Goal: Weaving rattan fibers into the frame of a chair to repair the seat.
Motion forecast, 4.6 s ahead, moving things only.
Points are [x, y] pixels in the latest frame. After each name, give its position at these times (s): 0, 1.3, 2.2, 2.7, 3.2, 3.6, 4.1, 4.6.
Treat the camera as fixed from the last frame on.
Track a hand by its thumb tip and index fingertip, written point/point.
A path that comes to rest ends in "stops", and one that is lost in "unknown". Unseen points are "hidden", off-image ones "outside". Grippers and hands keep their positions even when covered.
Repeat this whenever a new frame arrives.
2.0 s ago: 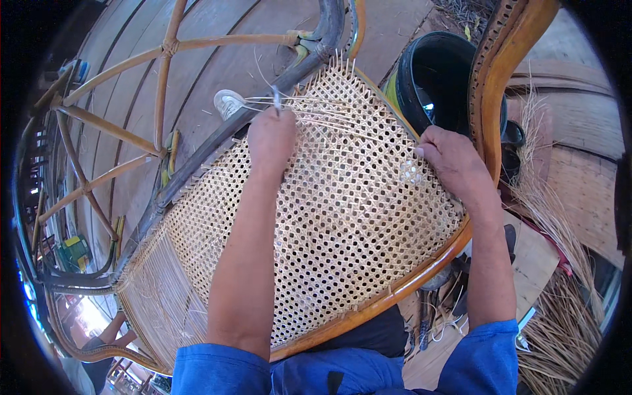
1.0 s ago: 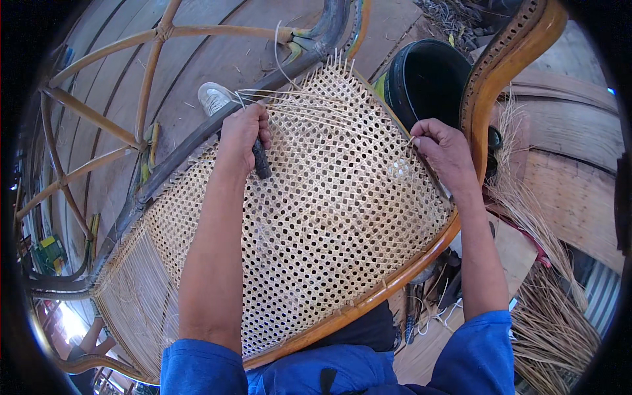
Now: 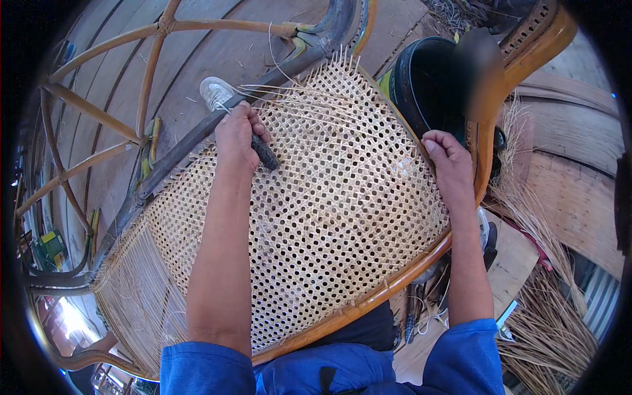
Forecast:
small knife with dark handle: [257, 144] hidden [224, 372] [211, 381] [184, 370] [179, 370] stops
left hand: [250, 106]/[251, 113] [264, 373]/[263, 365] [225, 371]/[228, 367] [207, 377]/[212, 373] [185, 367]/[183, 360] [165, 363]/[164, 356] [172, 370]/[177, 366] [178, 368]/[179, 364]
right hand: [425, 143]/[423, 140] [409, 119]/[406, 130] [198, 285]/[203, 275] [192, 298]/[197, 292] [209, 329]/[211, 320] [209, 301]/[207, 291] [225, 339]/[222, 336] [238, 328]/[245, 325]

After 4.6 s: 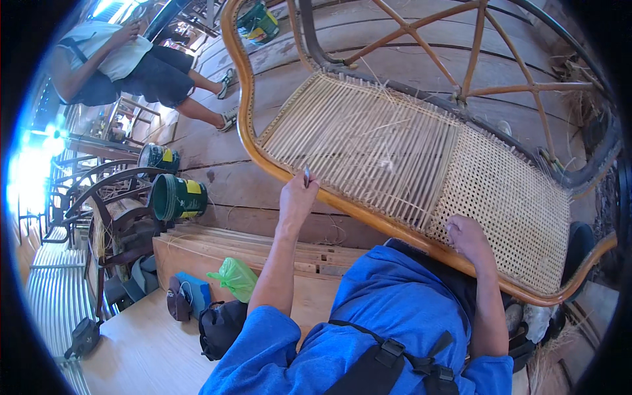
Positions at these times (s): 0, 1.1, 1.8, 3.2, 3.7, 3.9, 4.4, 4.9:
small knife with dark handle: [307, 180] [427, 248] hidden [494, 294] [498, 317] [497, 328] [494, 342] [536, 201]
metal scissors: hidden hidden hidden hidden [476, 355] [488, 345] [481, 341] hidden
thin rattan strand: hidden [493, 267] [483, 265] [502, 310] [472, 288] [470, 286] [455, 286] [553, 235]
left hand: [315, 180]/[312, 181] [456, 250]/[445, 250] [419, 221]/[413, 222] [491, 305]/[488, 303] [491, 325]/[488, 318] [492, 331]/[488, 324] [489, 338]/[490, 330] [553, 196]/[551, 197]
right hand: [448, 223]/[449, 227] [526, 286]/[523, 288] [530, 297]/[528, 298] [433, 348]/[441, 351] [472, 351]/[470, 348] [486, 341]/[480, 340] [470, 348]/[469, 344] [551, 287]/[549, 287]

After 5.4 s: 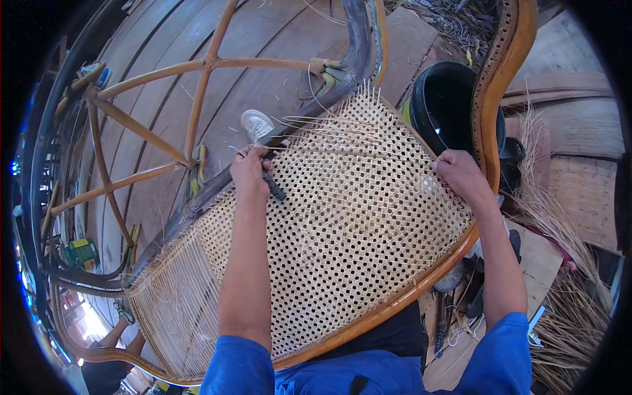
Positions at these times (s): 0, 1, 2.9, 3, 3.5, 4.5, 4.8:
small knife with dark handle: [268, 181] [329, 336] outside outside [212, 379] [198, 369] [229, 372]
metal scissors: hidden hidden [297, 380] [297, 384] [450, 283] [453, 286] [454, 287]
left hand: [260, 145]/[257, 147] [342, 338]/[334, 333] outside/[285, 390] outside/[287, 392] [214, 378]/[209, 376] [204, 371]/[200, 366] [233, 375]/[229, 370]
right hand: [437, 165]/[438, 171] [444, 312]/[441, 306] [309, 390]/[296, 375] [307, 393]/[295, 379] [443, 301]/[450, 282] [444, 288]/[450, 278] [443, 298]/[446, 292]

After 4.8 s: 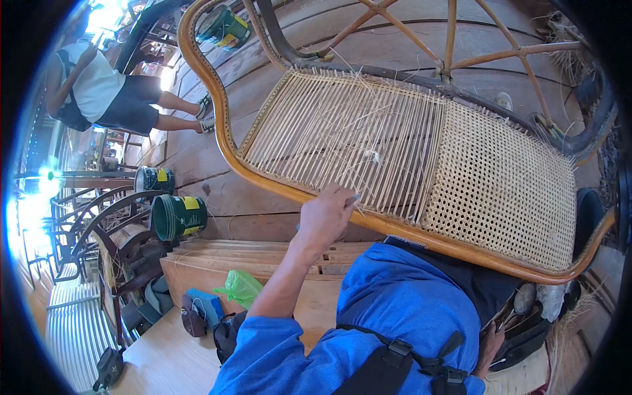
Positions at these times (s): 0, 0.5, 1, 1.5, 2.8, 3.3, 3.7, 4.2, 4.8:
small knife with dark handle: [353, 200] [350, 264] [355, 278] [317, 143] [291, 149] [286, 160] [291, 161] [400, 237] [306, 169]
metal scissors: [504, 322] [462, 284] [422, 275] [514, 295] hidden hidden hidden [450, 259] [511, 294]
left hand: [356, 206]/[351, 199] [374, 256]/[380, 257] [371, 281]/[373, 278] [314, 148]/[313, 146] [335, 141]/[334, 136] [312, 124]/[312, 128] [320, 127]/[319, 132] [415, 239]/[409, 242] [360, 139]/[350, 141]
right hand: [493, 322]/[493, 323] [456, 302]/[464, 286] [416, 293]/[427, 277] [500, 307]/[506, 298] [473, 336]/[479, 336] [468, 336]/[474, 337] [468, 337]/[474, 339] [439, 276]/[454, 265] [496, 305]/[502, 296]

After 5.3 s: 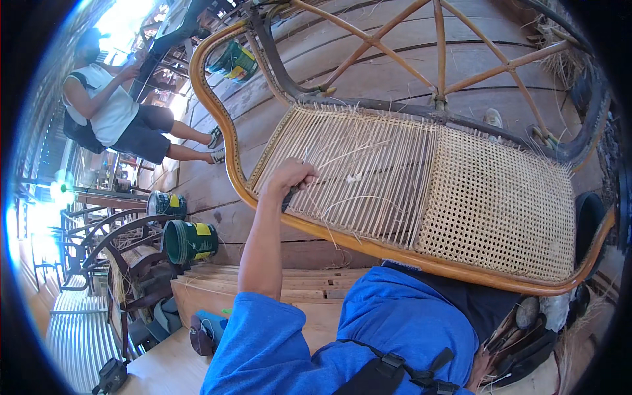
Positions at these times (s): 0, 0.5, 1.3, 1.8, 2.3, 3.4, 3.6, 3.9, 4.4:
small knife with dark handle: [288, 197] [308, 217] [554, 211] [527, 205] [521, 205] [568, 196] [581, 203] [579, 188] [505, 344]
long curved rattan strand: [346, 155] [364, 122] [570, 237] [571, 238] [575, 239] [585, 231] [584, 229] [588, 230] [587, 249]
left hand: [322, 167]/[322, 173] [335, 191]/[339, 189] [557, 223]/[550, 220] [550, 218]/[545, 220] [553, 209]/[542, 215] [577, 211]/[571, 205] [584, 208]/[576, 202] [603, 192]/[596, 192] [505, 342]/[503, 332]
right hand: [480, 350]/[483, 351] [494, 347]/[500, 342] [581, 245]/[578, 242] [590, 256]/[589, 251] [600, 254]/[602, 248] [587, 231]/[583, 230] [586, 230]/[584, 230] [590, 236]/[586, 235] [566, 369]/[568, 366]

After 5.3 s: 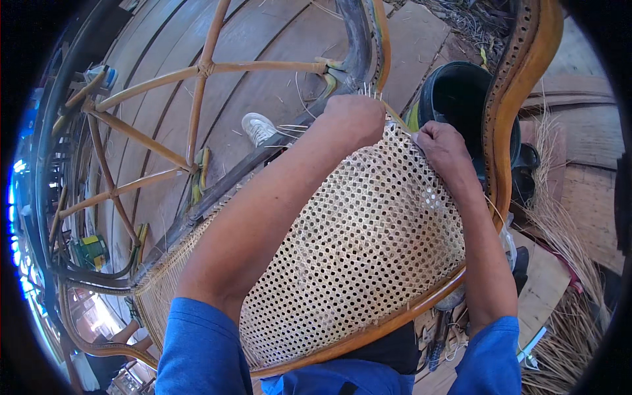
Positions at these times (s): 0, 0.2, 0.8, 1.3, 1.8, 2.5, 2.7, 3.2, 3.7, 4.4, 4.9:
small knife with dark handle: [392, 115] [391, 116] [369, 80] [357, 79] [391, 81] [355, 81] [378, 80] [384, 83] [389, 87] [354, 75] hidden
long curved rattan strand: [491, 204] [491, 201] [481, 202] [470, 195] [478, 198] [487, 206] [488, 206] [491, 206] [494, 206] hidden hidden
left hand: [374, 126]/[365, 125] [368, 125]/[365, 125] [398, 117]/[399, 118] [388, 118]/[392, 115] [406, 129]/[410, 125] [386, 124]/[390, 120] [393, 122]/[399, 119] [369, 127]/[368, 131] [402, 130]/[403, 125] [382, 123]/[373, 121] [373, 131]/[362, 141]

